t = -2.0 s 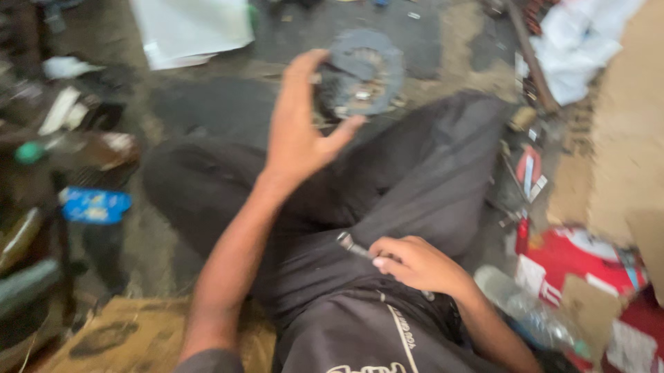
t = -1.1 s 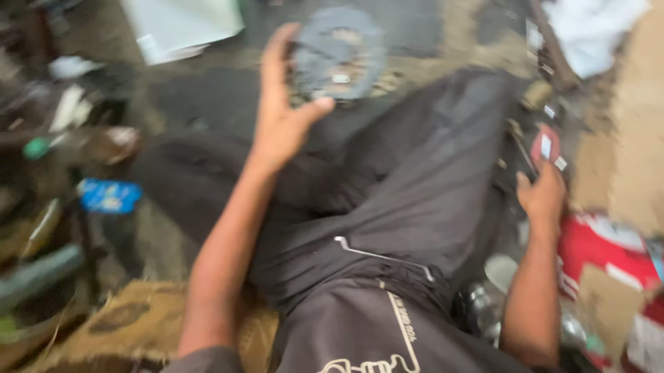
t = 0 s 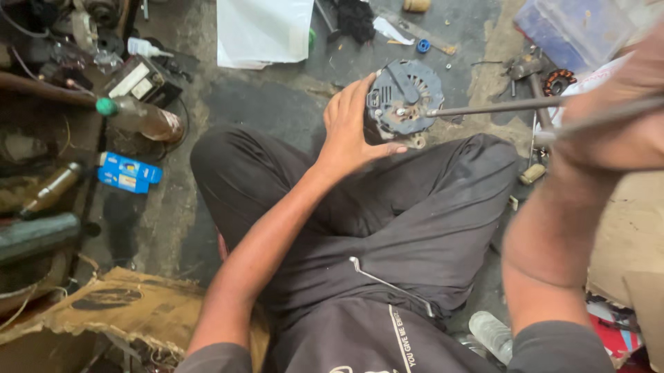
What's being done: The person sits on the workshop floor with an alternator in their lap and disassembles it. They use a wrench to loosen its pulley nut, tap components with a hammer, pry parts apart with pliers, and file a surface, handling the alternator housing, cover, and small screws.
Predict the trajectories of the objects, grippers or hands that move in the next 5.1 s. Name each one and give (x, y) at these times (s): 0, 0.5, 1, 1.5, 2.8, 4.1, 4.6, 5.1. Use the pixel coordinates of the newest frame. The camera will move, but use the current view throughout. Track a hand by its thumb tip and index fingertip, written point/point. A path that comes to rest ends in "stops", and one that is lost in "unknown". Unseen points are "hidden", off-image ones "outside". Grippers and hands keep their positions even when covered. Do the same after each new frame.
T-handle socket wrench: hidden (533, 99) (479, 51) (484, 98) (454, 90) (473, 77) (475, 65) (486, 50)
left hand: (404, 154)/(371, 75) (405, 145)/(378, 68) (403, 145)/(376, 68) (415, 139)/(371, 76) (414, 135)/(387, 57) (418, 137)/(390, 57) (401, 149)/(394, 75) (378, 130)/(394, 104)

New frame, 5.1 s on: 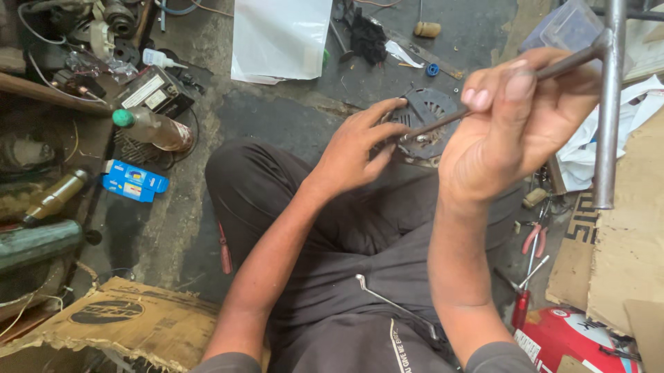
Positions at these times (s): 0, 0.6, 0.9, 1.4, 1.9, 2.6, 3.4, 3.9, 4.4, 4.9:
T-handle socket wrench: (508, 88) (479, 112) (483, 96) (470, 106) (477, 110) (480, 152) (485, 125) (542, 155) (542, 123) (538, 131)
left hand: (390, 151)/(408, 128) (393, 150)/(408, 127) (392, 143)/(407, 126) (395, 148)/(407, 127) (397, 150)/(407, 129) (399, 151)/(408, 131) (405, 162)/(415, 136) (401, 156)/(407, 141) (398, 159)/(406, 145) (401, 162)/(413, 154)
right hand: (531, 86)/(545, 74) (587, 98)/(584, 56) (583, 99)/(580, 60) (556, 87)/(582, 51) (572, 93)/(596, 52) (555, 65)/(517, 58) (530, 85)/(504, 75) (631, 133)/(602, 110) (606, 116)/(581, 101) (595, 120)/(578, 109)

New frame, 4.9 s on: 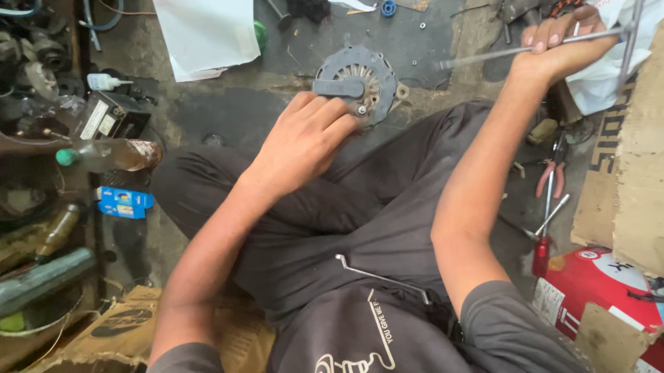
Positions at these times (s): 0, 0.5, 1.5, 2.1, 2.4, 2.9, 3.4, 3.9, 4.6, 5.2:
alternator with grey cover: (357, 85) (355, 85) (364, 97) (364, 97) (364, 97) (355, 92) (350, 95) (350, 94) (355, 87) (352, 89)
offset ring spanner: (383, 279) (383, 279) (383, 279) (383, 279) (383, 279) (383, 279) (383, 279) (383, 279) (420, 194) (370, 177)
T-handle socket wrench: (539, 47) (476, 74) (486, 68) (486, 68) (486, 68) (470, 76) (443, 71) stops
left hand: (345, 137)/(355, 126) (351, 136)/(359, 120) (364, 144)/(367, 126) (422, 41)/(432, 32) (431, 32)/(434, 26) (368, 133)/(342, 60) (361, 136)/(349, 55) (354, 133)/(317, 50) (375, 136)/(319, 53) (363, 135)/(325, 62)
right hand: (610, 16)/(584, 8) (516, 24)/(523, 23) (388, 117)/(386, 111) (414, 59)/(414, 69) (432, 49)/(432, 55) (467, 58)/(492, 36) (489, 44)/(536, 21) (479, 99)/(484, 88) (409, 194)/(406, 190) (364, 163)/(363, 155)

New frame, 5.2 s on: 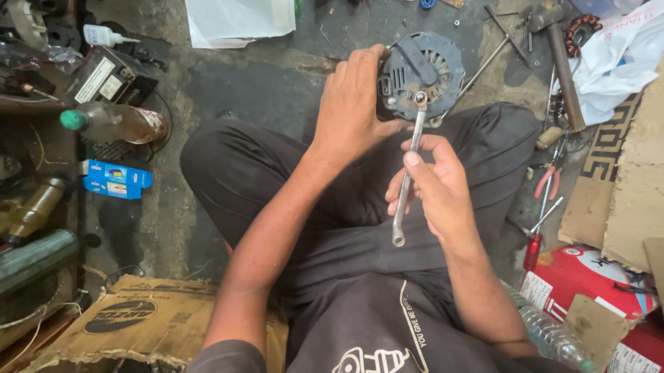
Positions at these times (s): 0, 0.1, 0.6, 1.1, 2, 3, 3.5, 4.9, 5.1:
offset ring spanner: (410, 169) (410, 168) (446, 156) (467, 155) (466, 131) (472, 113) (500, 94) (495, 75) (500, 75)
left hand: (404, 126)/(385, 45) (405, 127)/(386, 40) (411, 130)/(387, 39) (419, 127)/(385, 47) (434, 133)/(395, 70) (425, 134)/(437, 62) (394, 125)/(424, 46) (408, 128)/(431, 58) (403, 125)/(428, 55)
right hand: (412, 154)/(406, 146) (412, 155)/(406, 146) (453, 153)/(448, 148) (464, 172)/(482, 135) (463, 148)/(466, 114) (480, 138)/(471, 103) (468, 99)/(469, 93) (474, 91)/(467, 92) (478, 85)/(472, 79)

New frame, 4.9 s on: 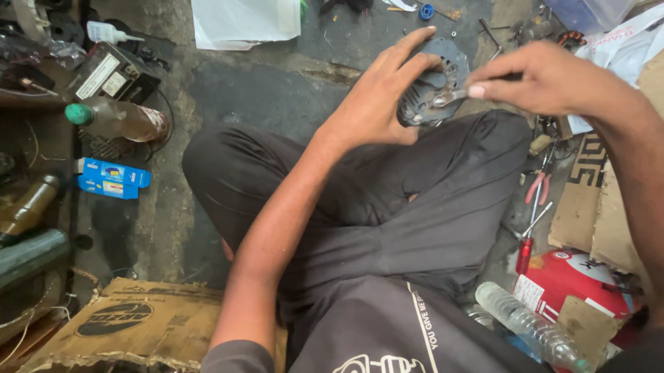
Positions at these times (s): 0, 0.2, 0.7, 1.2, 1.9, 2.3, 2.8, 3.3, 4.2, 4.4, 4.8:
alternator with grey cover: (434, 81) (429, 82) (432, 82) (431, 82) (431, 82) (430, 83) (426, 78) (422, 79) (424, 80) (421, 79) (415, 79)
offset ring spanner: (493, 83) (498, 83) (431, 170) (493, 82) (419, 171) (499, 77) (451, 115) (444, 106) stops
left hand: (411, 131)/(436, 64) (406, 128)/(432, 61) (412, 129)/(429, 66) (408, 131)/(436, 65) (412, 128)/(437, 64) (394, 120)/(411, 85) (399, 121)/(412, 80) (392, 122)/(412, 82) (405, 128)/(415, 88) (406, 129)/(413, 82) (411, 127)/(395, 42)
right hand: (474, 97)/(466, 98) (478, 91)/(472, 86) (447, 129)/(434, 135) (468, 97)/(458, 90) (439, 130)/(429, 131) (460, 99)/(458, 88) (417, 109)/(432, 94) (424, 107)/(432, 83) (428, 107)/(441, 65) (424, 107)/(440, 65) (430, 105)/(442, 61)

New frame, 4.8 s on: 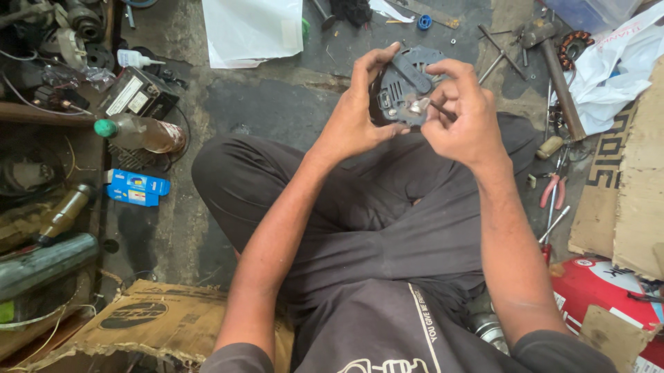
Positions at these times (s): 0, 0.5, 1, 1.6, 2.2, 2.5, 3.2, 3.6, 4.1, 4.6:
alternator with grey cover: (409, 85) (409, 85) (413, 85) (413, 86) (416, 84) (417, 83) (420, 81) stops
offset ring spanner: (440, 108) (436, 113) (429, 115) (432, 120) (443, 132) (445, 138) (442, 129) (441, 131) (453, 128) (453, 119)
left hand: (408, 131)/(386, 51) (403, 133)/(390, 52) (402, 133)/(407, 89) (402, 134)/(408, 94) (406, 134)/(411, 94) (405, 135)/(410, 94) (410, 129)/(407, 94) (408, 126)/(407, 93) (410, 123)/(410, 93) (413, 116)/(408, 89)
right hand: (425, 109)/(433, 66) (425, 112)/(432, 67) (418, 112)/(436, 69) (419, 109)/(438, 73) (421, 112)/(441, 84) (424, 110)/(440, 85) (420, 110)/(424, 93) (420, 111)/(426, 91) (422, 109)/(430, 95) (426, 95)/(432, 87)

